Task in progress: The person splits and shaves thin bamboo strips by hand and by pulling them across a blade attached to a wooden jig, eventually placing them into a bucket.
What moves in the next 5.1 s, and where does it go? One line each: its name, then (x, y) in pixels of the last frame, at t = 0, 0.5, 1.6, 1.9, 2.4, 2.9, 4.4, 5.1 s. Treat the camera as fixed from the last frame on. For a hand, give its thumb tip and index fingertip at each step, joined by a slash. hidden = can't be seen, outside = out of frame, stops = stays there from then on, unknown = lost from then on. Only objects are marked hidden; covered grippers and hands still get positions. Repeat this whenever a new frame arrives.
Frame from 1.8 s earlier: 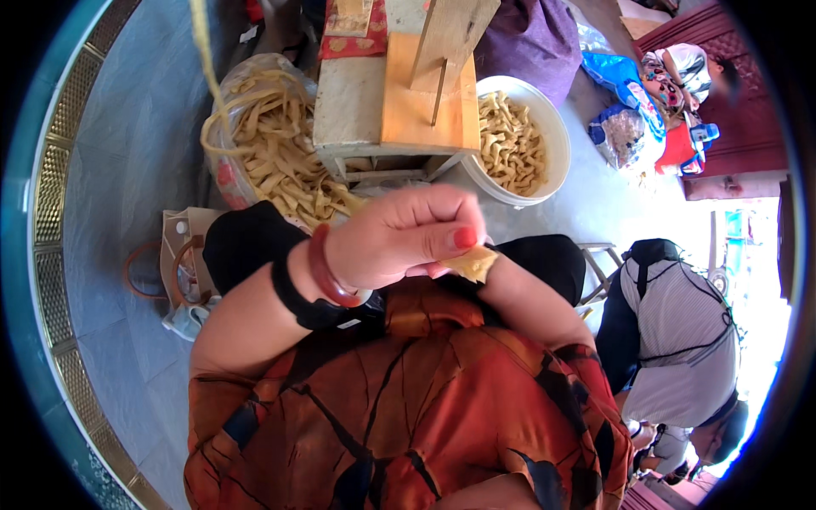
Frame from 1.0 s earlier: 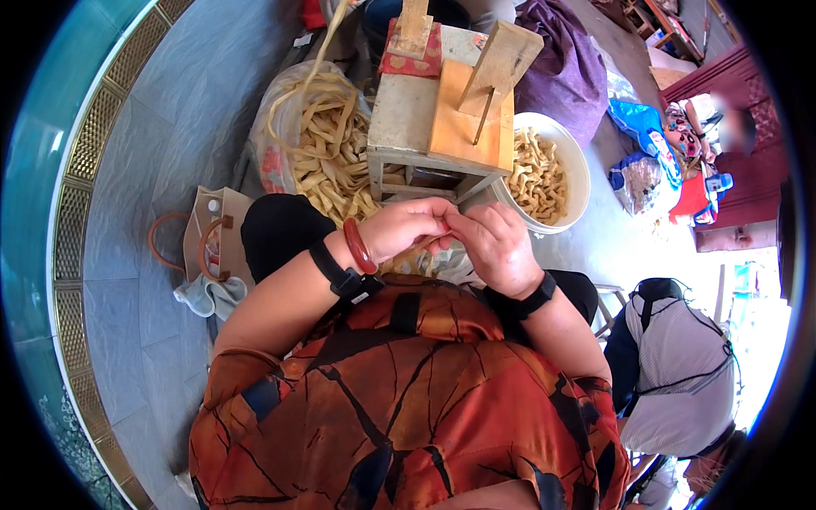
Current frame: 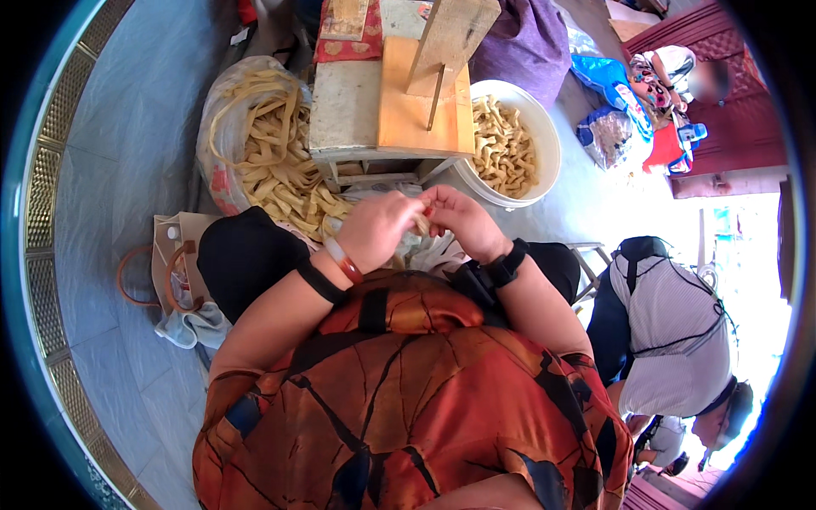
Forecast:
pale yellow flat strip: (422, 224) (420, 198) (429, 104) (420, 152) (411, 201) (414, 216) (406, 215) (393, 130)
left hand: (410, 221)/(415, 205) (409, 204)/(415, 195) (407, 94)/(395, 109) (405, 142)/(400, 155) (396, 195)/(417, 182) (415, 223)/(417, 203) (400, 180)/(402, 179) (382, 117)/(373, 126)
right hand: (424, 217)/(418, 208) (419, 219)/(422, 216) (460, 117)/(461, 111) (468, 156)/(466, 126) (419, 236)/(409, 224) (422, 199)/(419, 205) (421, 227)/(429, 219) (494, 123)/(497, 113)

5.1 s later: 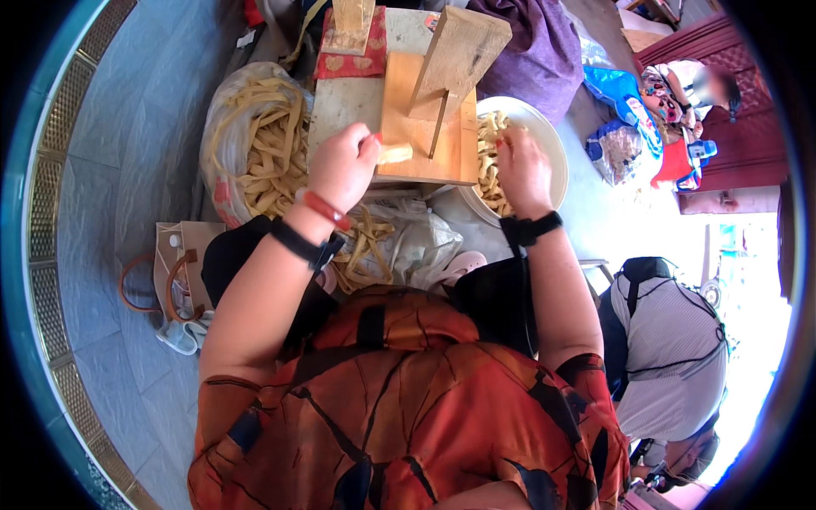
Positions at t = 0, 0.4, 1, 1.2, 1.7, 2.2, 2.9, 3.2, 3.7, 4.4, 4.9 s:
pale yellow flat strip: (394, 153) (422, 222) (426, 248) (424, 248) (430, 234) (407, 257) (425, 138) (409, 174) (407, 241) (415, 254) (411, 239)
left hand: (382, 139)/(373, 148) (398, 220)/(402, 232) (425, 253)/(427, 238) (411, 243)/(420, 233) (415, 234)/(420, 226) (409, 222)/(411, 221) (403, 132)/(394, 142) (397, 166)/(390, 180) (394, 237)/(411, 221) (404, 255)/(412, 241) (403, 245)/(410, 239)
right hand: (500, 146)/(502, 135) (454, 225)/(449, 213) (431, 230)/(428, 229) (426, 241)/(422, 232) (425, 251)/(437, 250) (418, 265)/(427, 257) (462, 147)/(465, 141) (483, 166)/(485, 146) (414, 279)/(402, 267) (416, 241)/(411, 238) (417, 254)/(410, 232)

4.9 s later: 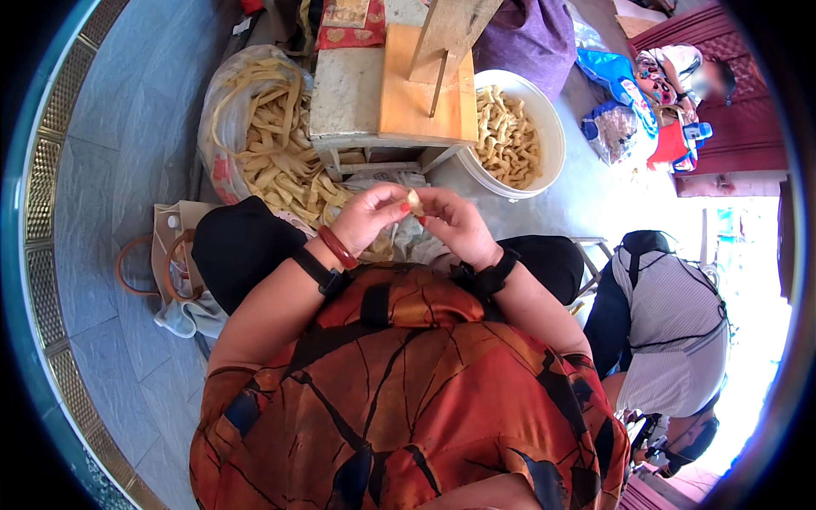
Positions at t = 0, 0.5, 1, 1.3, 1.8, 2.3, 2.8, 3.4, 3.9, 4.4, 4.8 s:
pale yellow flat strip: (414, 203) (422, 198) (407, 202) (405, 210) (427, 102) (426, 179) (422, 187) (418, 195) (417, 188) (400, 191) (404, 200)
left hand: (407, 209)/(414, 203) (406, 204)/(414, 195) (383, 177)/(389, 175) (398, 181)/(403, 174) (408, 101)/(400, 109) (416, 165)/(416, 183) (410, 220)/(417, 213) (414, 204)/(414, 192) (408, 193)/(414, 186) (380, 167)/(385, 174) (399, 175)/(400, 174)
right hand: (421, 218)/(414, 196) (417, 211)/(420, 208) (439, 204)/(437, 209) (425, 225)/(431, 215) (460, 111)/(463, 107) (450, 175)/(449, 161) (427, 210)/(422, 204) (431, 200)/(423, 186) (426, 196)/(424, 190) (423, 196)/(425, 202) (427, 208)/(431, 205)

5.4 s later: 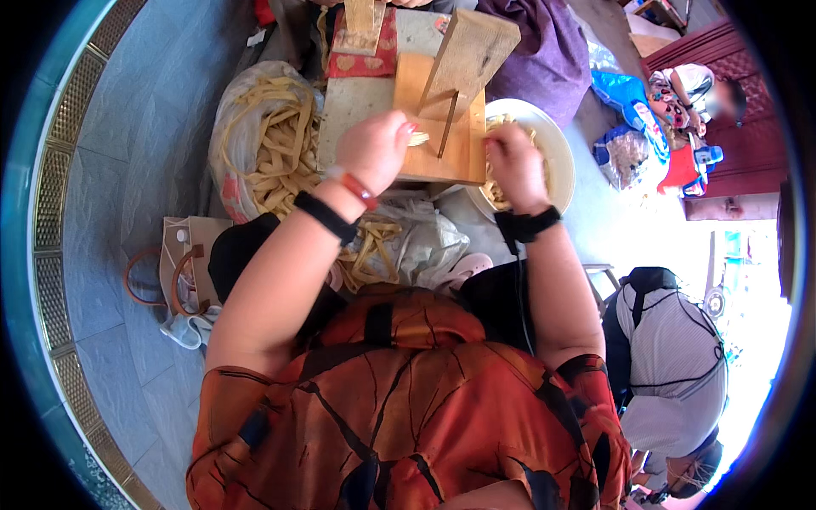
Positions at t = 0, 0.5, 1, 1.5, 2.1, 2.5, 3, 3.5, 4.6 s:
pale yellow flat strip: (417, 138) (410, 237) hidden hidden hidden hidden hidden hidden hidden
short knotted yellow strip piece: (491, 140) (487, 206) hidden hidden hidden hidden hidden hidden hidden
bunch of long yellow strips: (372, 250) (372, 250) (372, 250) (372, 250) (372, 250) (372, 250) (339, 253) (356, 229) (397, 333)
left hand: (410, 129)/(406, 127) (399, 233)/(403, 236) (404, 267)/(405, 262) (245, 149)/(260, 141) (230, 128)/(257, 117) (214, 135)/(238, 122) (218, 131)/(246, 118) (214, 135)/(232, 127) (323, 182)/(318, 186)
right hand: (492, 146)/(494, 141) (500, 211)/(504, 192) (418, 271)/(415, 259) (431, 193)/(425, 186) (378, 242)/(376, 221) (357, 246)/(355, 231) (332, 240)/(327, 242) (378, 243)/(387, 244) (442, 466)/(436, 435)

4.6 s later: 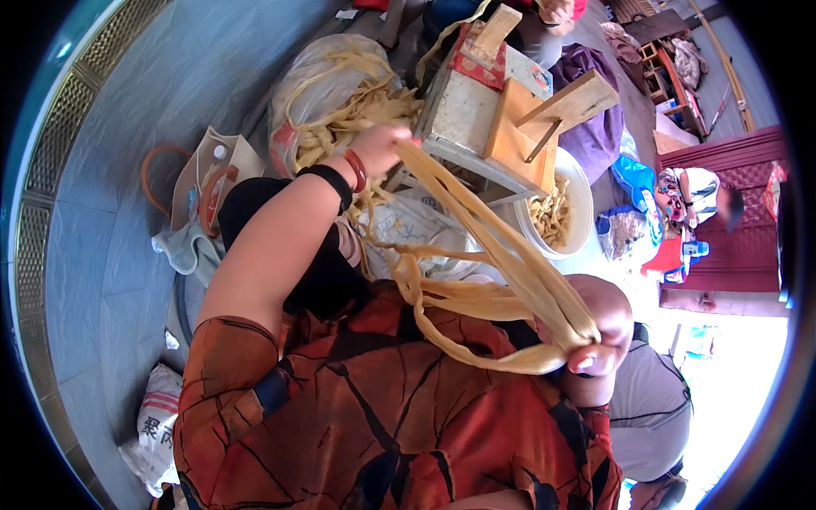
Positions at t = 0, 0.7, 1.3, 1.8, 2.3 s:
bunch of long yellow strips: (510, 268) (528, 164) (535, 170) (530, 229) (559, 258)
left hand: (423, 148)/(412, 151) (616, 17)/(580, 109) unknown
right hand: (578, 365)/(564, 343) (492, 228)/(506, 166) (498, 236)/(508, 211) (487, 240)/(482, 220) (570, 238)/(574, 184)

